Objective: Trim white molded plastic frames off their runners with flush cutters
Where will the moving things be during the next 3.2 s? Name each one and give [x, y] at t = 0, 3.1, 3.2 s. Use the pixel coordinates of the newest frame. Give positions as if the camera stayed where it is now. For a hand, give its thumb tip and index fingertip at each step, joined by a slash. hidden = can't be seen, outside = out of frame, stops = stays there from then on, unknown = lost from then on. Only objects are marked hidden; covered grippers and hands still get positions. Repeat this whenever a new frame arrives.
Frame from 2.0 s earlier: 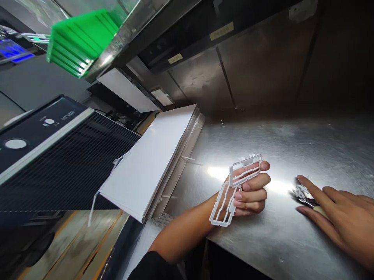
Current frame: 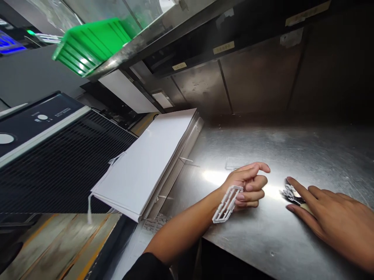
flush cutters with cream handles: [300, 202] hidden [305, 195]
white plastic runner: [290, 191] hidden [296, 183]
left hand: [262, 166]/[266, 173] [139, 245]/[141, 240] [184, 213]/[187, 207]

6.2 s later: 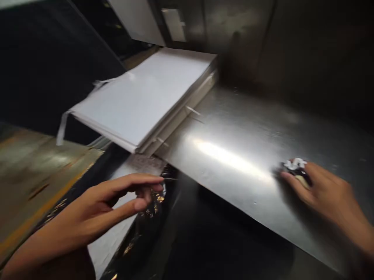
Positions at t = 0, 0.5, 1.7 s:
flush cutters with cream handles: [298, 176] [309, 176] [309, 176]
white plastic runner: [295, 164] [304, 163] [301, 162]
left hand: [149, 195]/[157, 180] [304, 153]/[306, 151] [312, 159]/[305, 161]
right hand: [291, 177]/[302, 180] [298, 171]/[299, 171] [312, 179]/[287, 180]

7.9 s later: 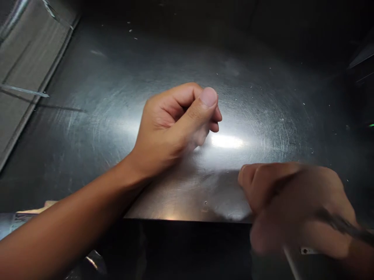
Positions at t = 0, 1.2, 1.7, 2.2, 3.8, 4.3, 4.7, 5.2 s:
flush cutters with cream handles: [339, 223] [280, 149] [280, 148] [279, 149] hidden hidden hidden hidden
white plastic runner: [288, 255] [254, 128] [249, 122] [245, 122] hidden hidden hidden hidden
left hand: [236, 82]/[220, 125] [256, 138]/[227, 137] [252, 137]/[227, 140] [249, 124]/[229, 126] unknown
right hand: [246, 218]/[251, 225] [251, 145]/[249, 156] [249, 146]/[246, 161] [247, 147]/[243, 162] unknown

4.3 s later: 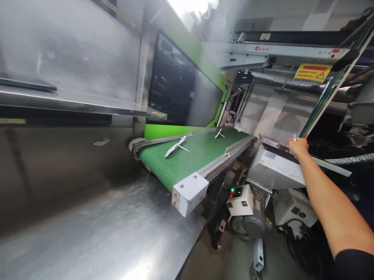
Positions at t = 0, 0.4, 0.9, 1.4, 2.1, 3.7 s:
flush cutters with cream handles: [169, 185] [168, 166] [166, 148] [40, 277] [94, 229] hidden
pair of white frames on a runner: [176, 146] [176, 146] [152, 149] outside outside outside

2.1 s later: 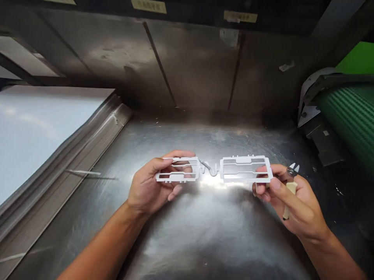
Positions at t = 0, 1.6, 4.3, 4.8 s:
pair of white frames on a runner: [212, 169] [208, 166] [207, 170] [205, 181]
left hand: [174, 157]/[193, 157] [148, 136]/[199, 155] [214, 187]/[206, 181] [222, 197]/[222, 199]

